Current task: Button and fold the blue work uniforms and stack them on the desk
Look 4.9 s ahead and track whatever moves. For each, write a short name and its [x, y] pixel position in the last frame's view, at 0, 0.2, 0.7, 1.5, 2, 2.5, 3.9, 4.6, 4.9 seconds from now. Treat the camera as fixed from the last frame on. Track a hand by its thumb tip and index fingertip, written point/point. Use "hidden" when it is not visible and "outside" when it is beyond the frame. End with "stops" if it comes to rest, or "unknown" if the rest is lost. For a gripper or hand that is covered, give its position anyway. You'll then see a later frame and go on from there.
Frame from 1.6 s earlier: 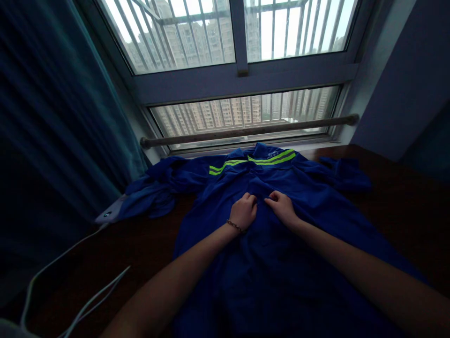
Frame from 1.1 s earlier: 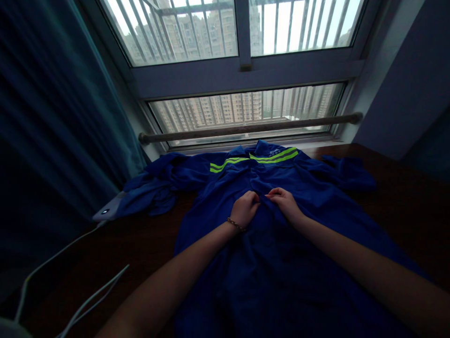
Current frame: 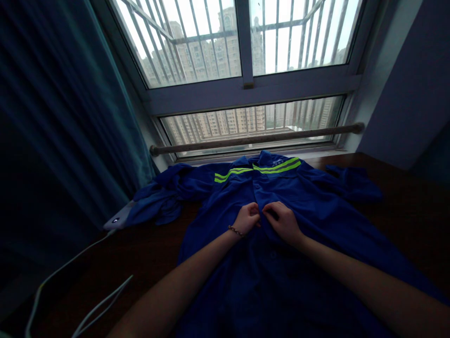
left hand: [260, 218]/[262, 213] [259, 217]/[261, 212] [262, 211]/[260, 211] [266, 209]/[259, 211] stops

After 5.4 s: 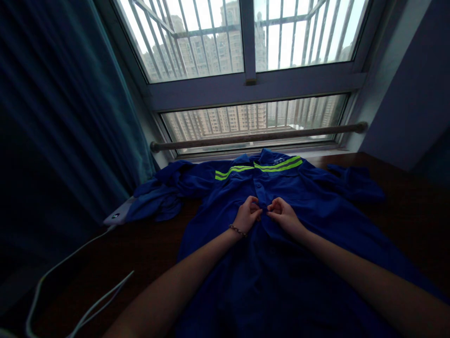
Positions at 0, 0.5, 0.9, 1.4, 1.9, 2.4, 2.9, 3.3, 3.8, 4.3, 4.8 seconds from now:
blue work uniform with neon stripes: [271, 228] [271, 228] [271, 228] [269, 224] [267, 210] [269, 210] [266, 211] stops
left hand: [264, 212]/[262, 203] [265, 208]/[266, 219] [268, 216]/[269, 209] [259, 209]/[262, 205] [254, 193]/[254, 189] [261, 206]/[261, 203] [267, 231]/[264, 224] [265, 228]/[262, 222] [266, 228]/[262, 223] [266, 228]/[263, 223] [268, 222]/[263, 216]
right hand: [267, 213]/[273, 207] [268, 208]/[273, 206] [268, 209]/[271, 205] [265, 223]/[261, 213] [277, 212]/[269, 207] [281, 204]/[278, 201] [272, 224]/[275, 223] [279, 229]/[281, 229] [290, 193]/[286, 204] [288, 214]/[288, 215] [278, 212]/[266, 222]

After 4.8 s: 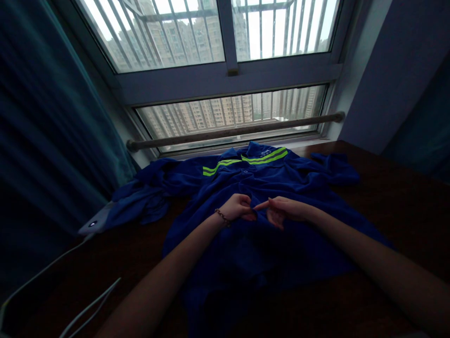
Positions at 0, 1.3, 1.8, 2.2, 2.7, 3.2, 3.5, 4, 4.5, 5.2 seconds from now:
left hand: [258, 212]/[252, 207] [256, 194]/[248, 194] [256, 195]/[246, 191] [258, 198]/[247, 190] [247, 194]/[241, 188] [253, 215]/[248, 208] [256, 204]/[255, 200] [252, 202]/[245, 196] [261, 224]/[260, 219] [268, 224]/[273, 215]
right hand: [267, 201]/[256, 212] [266, 209]/[258, 203] [266, 207]/[258, 202] [267, 206]/[258, 196] [259, 223]/[253, 220] [262, 211]/[261, 210] [255, 230]/[252, 198] [265, 199]/[263, 199] [273, 189]/[273, 190] [274, 187]/[276, 187]

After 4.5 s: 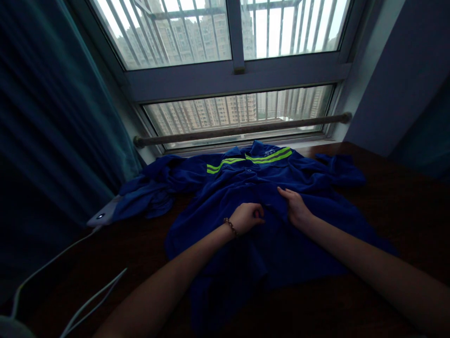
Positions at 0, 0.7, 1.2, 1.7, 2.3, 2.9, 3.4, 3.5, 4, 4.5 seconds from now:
left hand: [264, 223]/[263, 218] [271, 223]/[276, 214] [267, 219]/[271, 215] [266, 218]/[264, 220] [264, 203]/[260, 203] [265, 202]/[259, 201] [263, 203]/[259, 205] [263, 204]/[260, 205] [260, 208]/[264, 201] [257, 205]/[257, 207]
right hand: [276, 188]/[277, 189] [278, 186]/[279, 187] [263, 211]/[263, 207] [263, 223]/[254, 225] [270, 194]/[264, 194] [270, 197]/[265, 198] [265, 204]/[262, 201] [265, 205]/[262, 202] [264, 206]/[263, 204] [262, 207]/[263, 202]

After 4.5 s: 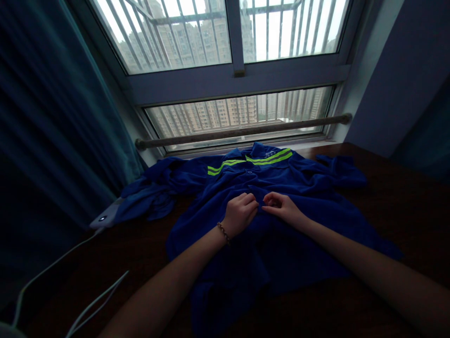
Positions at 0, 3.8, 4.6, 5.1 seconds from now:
blue work uniform with neon stripes: [262, 205] [289, 251] [292, 222] [294, 224]
left hand: [258, 207]/[258, 208] [231, 331]/[245, 289] [284, 195]/[276, 183] [284, 195]/[277, 184]
right hand: [263, 209]/[264, 203] [394, 220]/[384, 209] unknown

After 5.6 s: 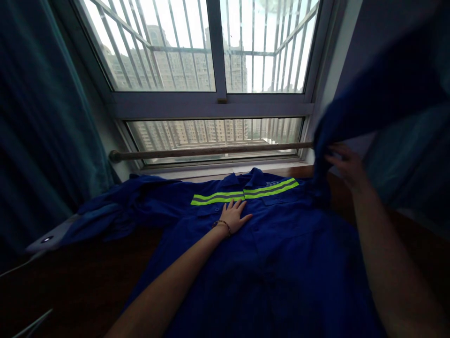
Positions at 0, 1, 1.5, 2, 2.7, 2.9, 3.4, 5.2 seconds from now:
blue work uniform with neon stripes: [260, 246] [255, 241] [254, 242] [249, 239] [255, 241] [256, 241] [256, 240] [240, 247]
left hand: [252, 216]/[247, 201] [203, 182]/[203, 184] unknown
right hand: [321, 160]/[314, 154] [311, 189]/[303, 186] [313, 194]/[306, 198] unknown

